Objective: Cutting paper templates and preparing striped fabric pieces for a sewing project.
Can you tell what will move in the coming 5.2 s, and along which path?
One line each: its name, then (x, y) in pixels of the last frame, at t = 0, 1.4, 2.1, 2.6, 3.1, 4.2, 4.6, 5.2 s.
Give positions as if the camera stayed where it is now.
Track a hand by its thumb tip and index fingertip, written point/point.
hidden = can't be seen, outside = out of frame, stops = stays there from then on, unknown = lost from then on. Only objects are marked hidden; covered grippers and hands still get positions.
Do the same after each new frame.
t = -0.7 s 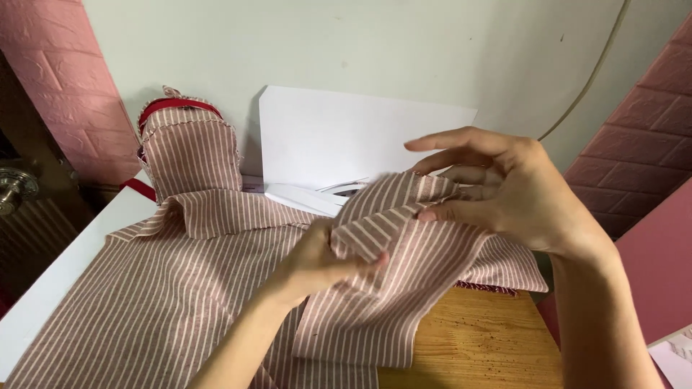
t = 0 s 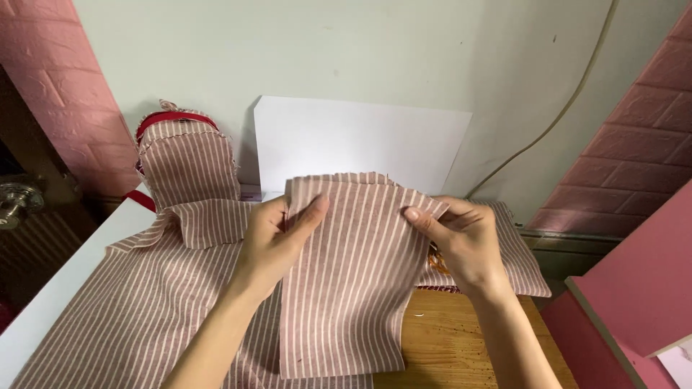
small pink striped fabric piece: (348, 276) (353, 221) (342, 298) (341, 299) (342, 300) (336, 299) (331, 284) (385, 343)
left hand: (326, 211)/(318, 233) (317, 164)/(288, 201) (311, 235)/(299, 244) (308, 238)/(304, 236) (308, 240)/(304, 233) (306, 211)/(304, 207) (258, 223)/(262, 217) (328, 303)/(329, 299)
right hand: (406, 212)/(406, 207) (441, 158)/(444, 154) (370, 236)/(370, 226) (366, 228)/(370, 227) (364, 237)/(373, 213) (353, 257)/(351, 254) (368, 264)/(361, 258) (386, 293)/(376, 294)

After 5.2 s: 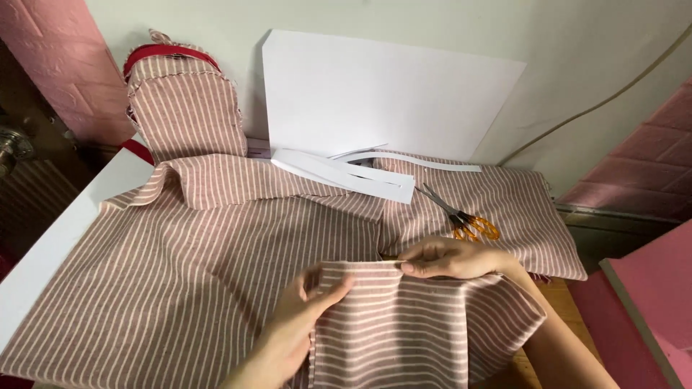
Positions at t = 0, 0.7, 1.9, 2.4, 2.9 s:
small pink striped fabric piece: (405, 326) (378, 288) (386, 261) (372, 286) (347, 278)
left hand: (346, 284)/(345, 274) (290, 237)/(289, 242) (288, 225)/(287, 214) (288, 212)/(279, 221) (286, 216)/(273, 212)
right hand: (409, 272)/(395, 270) (483, 260)/(477, 250) (512, 228)/(509, 247) (489, 249)/(485, 249) (447, 279)/(452, 246)

